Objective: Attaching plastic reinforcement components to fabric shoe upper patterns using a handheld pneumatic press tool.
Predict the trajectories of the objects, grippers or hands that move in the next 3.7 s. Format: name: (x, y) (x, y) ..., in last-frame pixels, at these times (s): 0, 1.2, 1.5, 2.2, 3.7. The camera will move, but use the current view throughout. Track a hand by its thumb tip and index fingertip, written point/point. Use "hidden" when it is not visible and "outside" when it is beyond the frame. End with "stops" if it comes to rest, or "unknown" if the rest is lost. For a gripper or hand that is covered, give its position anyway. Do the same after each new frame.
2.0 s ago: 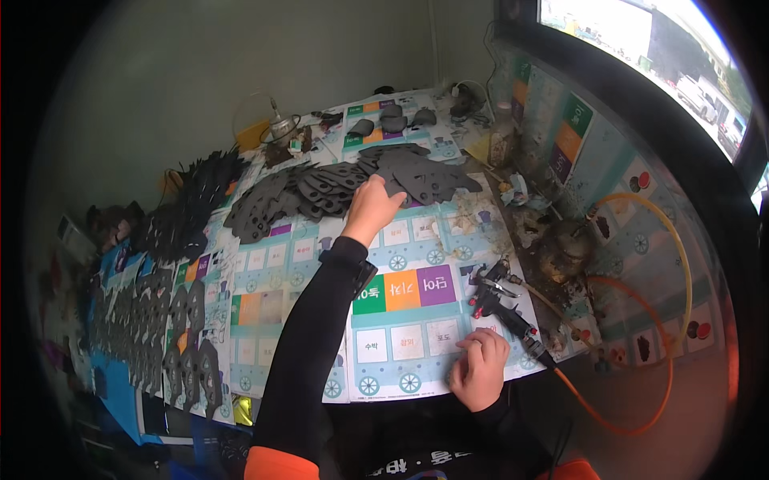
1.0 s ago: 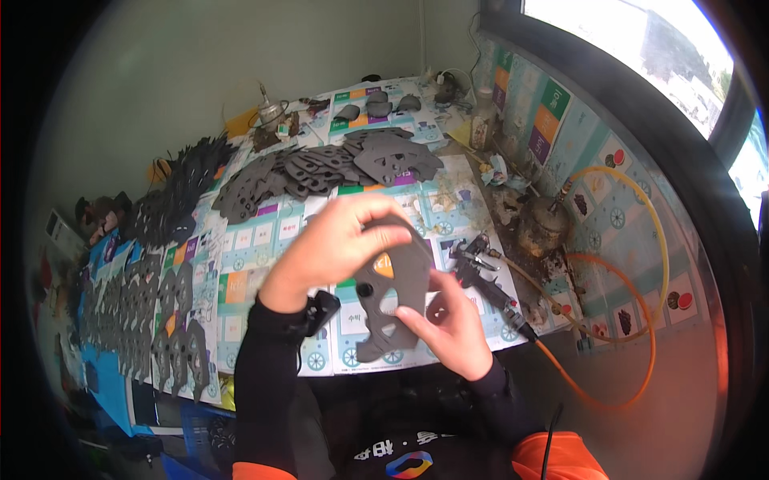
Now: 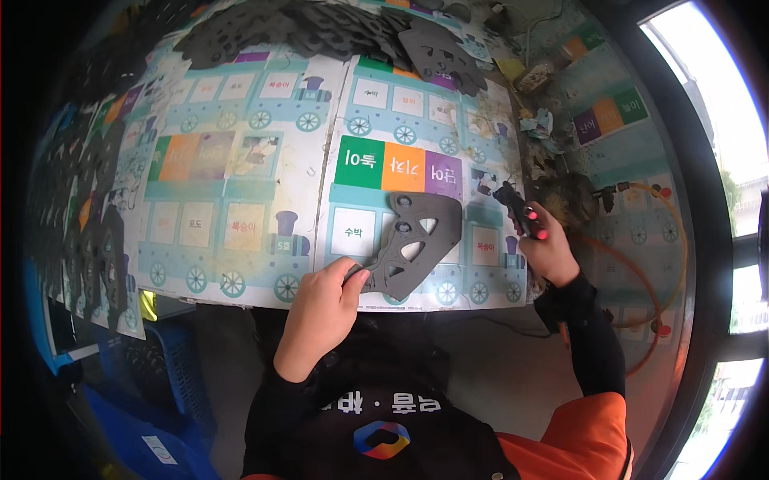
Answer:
black pneumatic spray gun: (519, 212) (451, 289) (452, 289) (466, 284) (493, 245)
right hand: (521, 243)/(519, 214) (450, 327)/(433, 305) (449, 326)/(433, 306) (459, 322)/(447, 304) (484, 273)/(480, 270)

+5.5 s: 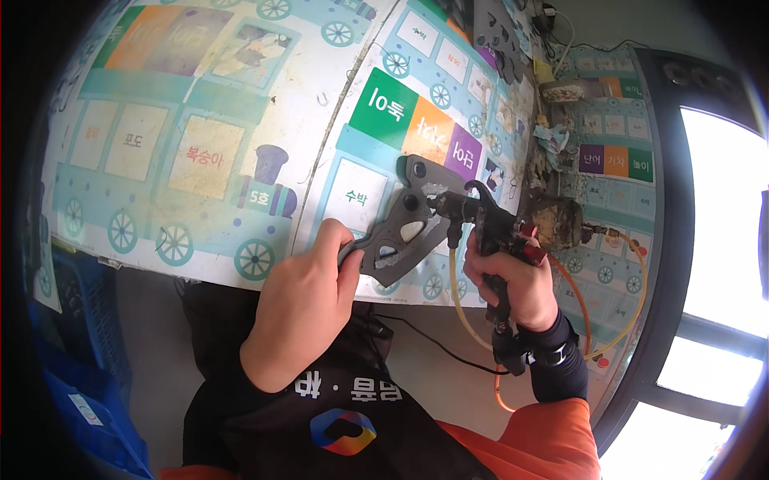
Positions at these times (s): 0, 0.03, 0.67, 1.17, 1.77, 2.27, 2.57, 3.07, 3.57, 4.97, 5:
black pneumatic spray gun: (495, 228) (495, 228) (494, 248) (490, 250) (476, 254) (471, 269) (472, 278) (467, 276) (457, 286) (483, 223) (483, 223)
right hand: (480, 260)/(475, 249) (479, 260)/(474, 250) (479, 277)/(473, 272) (478, 283)/(470, 273) (462, 290)/(455, 278) (456, 304)/(450, 296) (460, 314)/(455, 307) (453, 310)/(447, 300) (443, 324)/(432, 308) (453, 270)/(473, 246) (451, 269)/(470, 246)

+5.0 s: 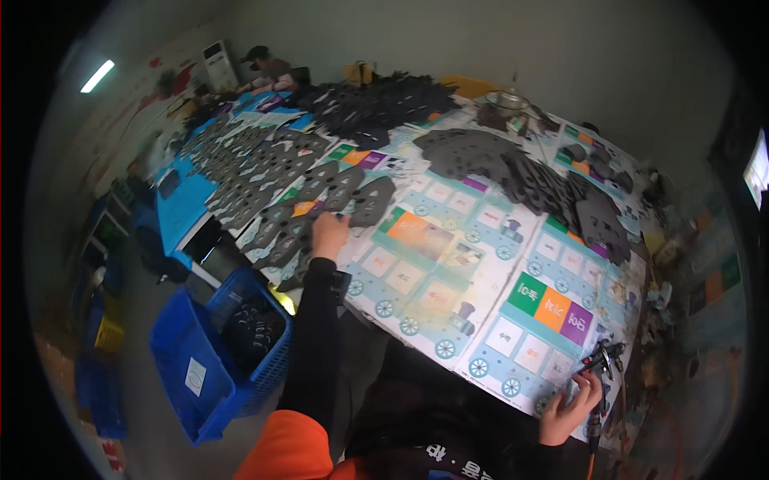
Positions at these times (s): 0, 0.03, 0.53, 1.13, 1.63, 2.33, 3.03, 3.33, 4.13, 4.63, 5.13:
black pneumatic spray gun: (597, 372) (597, 372) (597, 372) (597, 372) (597, 372) (615, 367) (555, 391) (553, 390) (554, 388) (569, 387) (578, 381)
gray shoe upper piece with cutouts: (370, 202) (389, 204) stops
gray shoe upper piece with cutouts: (601, 222) (601, 222) (608, 224) (632, 232) (569, 330) (544, 353) (549, 362) stops
left hand: (367, 215)/(358, 218) (362, 213)/(348, 212) (594, 220)/(578, 193) (642, 194)/(637, 189) (517, 333)/(511, 339) (500, 358)/(501, 355) (504, 367)/(501, 354) stops
right hand: (569, 407)/(584, 385) (568, 405)/(582, 385) (562, 401)/(574, 385) (595, 385)/(620, 372) (578, 351)/(574, 344) (603, 393)/(618, 371) (545, 419)/(542, 401) (542, 418)/(544, 400) (541, 418)/(541, 402) (555, 419)/(556, 402) (569, 411)/(568, 399)

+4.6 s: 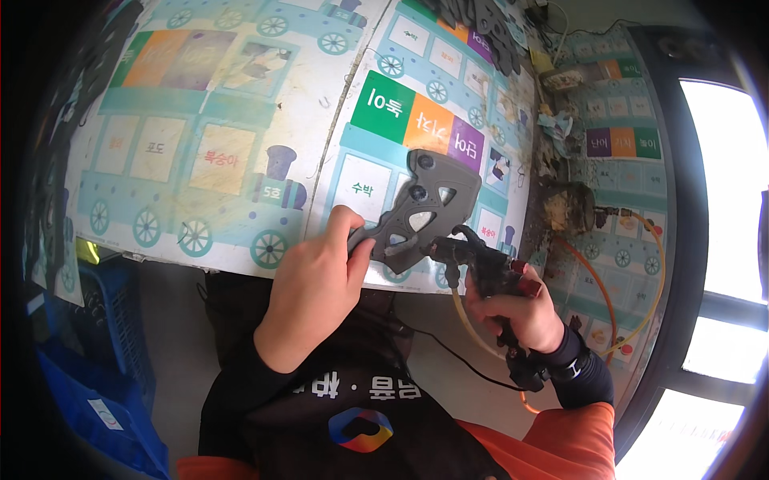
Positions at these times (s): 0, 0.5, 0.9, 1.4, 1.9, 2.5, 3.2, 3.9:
black pneumatic spray gun: (490, 266) (501, 255) (511, 242) (519, 227) (516, 214) (503, 215) (507, 239) (488, 239)
right hand: (480, 311)/(469, 283) (494, 295)/(483, 274) (499, 279)/(493, 264) (507, 264)/(500, 246) (506, 249)/(500, 237) (493, 250)/(483, 237) (497, 274)/(487, 261) (481, 277)/(471, 263)

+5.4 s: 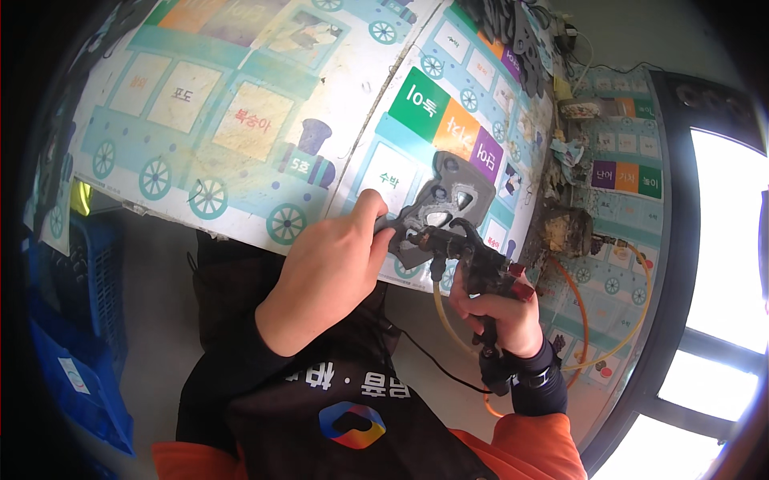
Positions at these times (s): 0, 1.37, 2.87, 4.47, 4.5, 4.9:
black pneumatic spray gun: (483, 264) (493, 217) (493, 217) (493, 217) (493, 217) hidden
gray shoe upper piece with cutouts: hidden (592, 39) (592, 39) (655, 376) (654, 380) hidden
right hand: (473, 305)/(461, 286) (474, 256)/(492, 245) (476, 258)/(488, 250) (378, 290)/(346, 280) (356, 289)/(326, 280) (282, 279)/(258, 273)

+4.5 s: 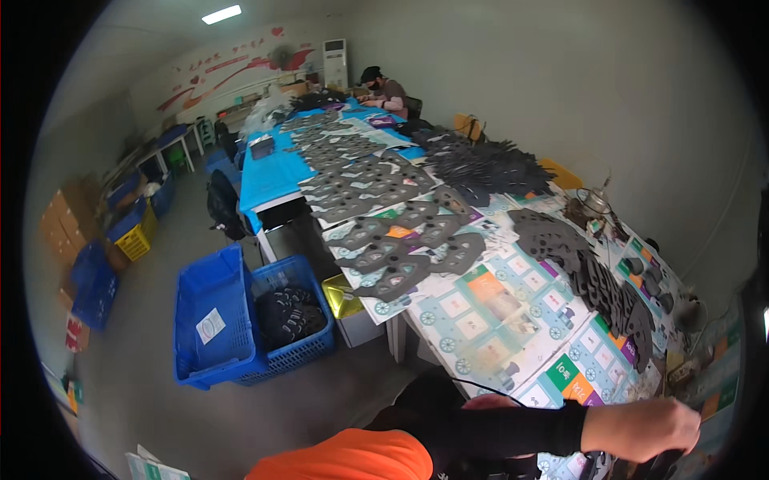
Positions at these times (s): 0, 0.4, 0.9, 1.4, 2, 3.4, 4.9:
black pneumatic spray gun: (595, 466) hidden hidden hidden hidden (597, 457) (558, 476)
gray shoe upper piece with cutouts: (658, 468) hidden hidden hidden hidden (551, 418) (556, 419)
left hand: (674, 448)/(675, 445) (645, 473)/(651, 473) (633, 471)/(641, 472) (626, 467)/(635, 469) (615, 458)/(624, 458) (522, 403)/(515, 404) (522, 419)/(521, 411)
right hand: (495, 430)/(484, 424) (467, 412)/(455, 408) (467, 423)/(457, 419) (468, 436)/(460, 431) (465, 447)/(458, 443) (583, 466)/(616, 447) (541, 461)/(543, 450)

